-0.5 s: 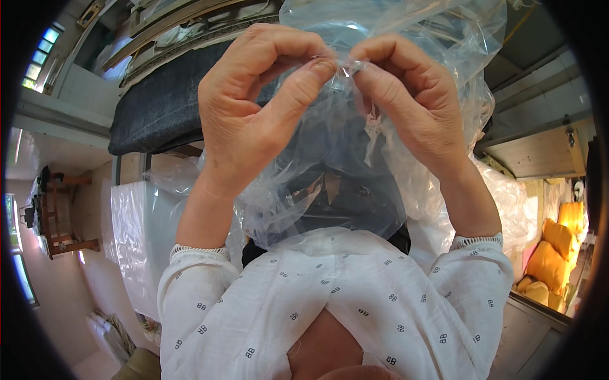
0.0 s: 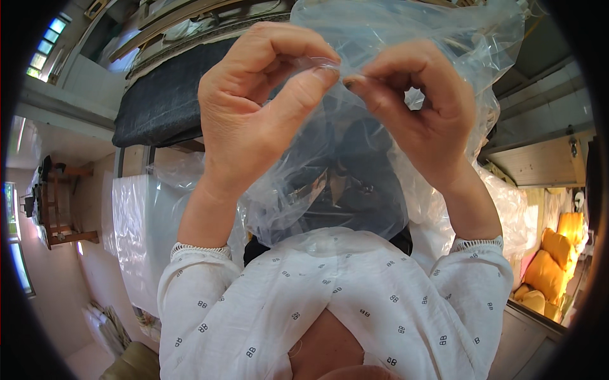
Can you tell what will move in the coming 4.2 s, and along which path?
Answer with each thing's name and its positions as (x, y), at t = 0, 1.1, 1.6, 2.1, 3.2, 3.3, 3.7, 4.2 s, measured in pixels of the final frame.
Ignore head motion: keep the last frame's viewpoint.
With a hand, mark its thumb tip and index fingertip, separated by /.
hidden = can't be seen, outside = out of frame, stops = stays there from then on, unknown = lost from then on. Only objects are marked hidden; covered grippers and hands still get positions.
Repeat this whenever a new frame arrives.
large clear plastic bag: (366, 128) (326, 121) (315, 123) (271, 136) (370, 172) (396, 170) (390, 129) (317, 135)
left hand: (321, 81)/(326, 62) (269, 87)/(262, 62) (261, 85)/(251, 69) (171, 25)/(171, 8) (161, 84)/(159, 86) (150, 68)/(146, 71) (117, 116)/(114, 120) (120, 101)/(119, 106)
right hand: (368, 84)/(374, 75) (304, 104)/(294, 90) (298, 94)/(298, 85) unknown

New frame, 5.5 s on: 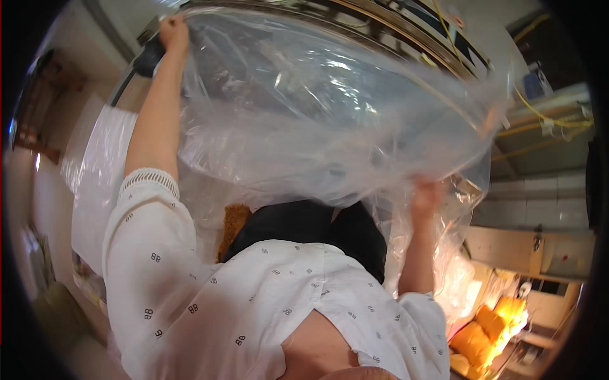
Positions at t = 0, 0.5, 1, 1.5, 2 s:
large clear plastic bag: (324, 114) (358, 154) (418, 196) (370, 171) (363, 158)
left hand: (182, 14)/(178, 17) (169, 20)/(169, 21) (205, 12)/(204, 14) (151, 35)/(147, 36) (126, 46)/(128, 44)
right hand: (413, 184)/(418, 168) (485, 218)/(495, 216) (543, 249)/(553, 248) (479, 171)/(485, 170) (465, 132)/(467, 133)

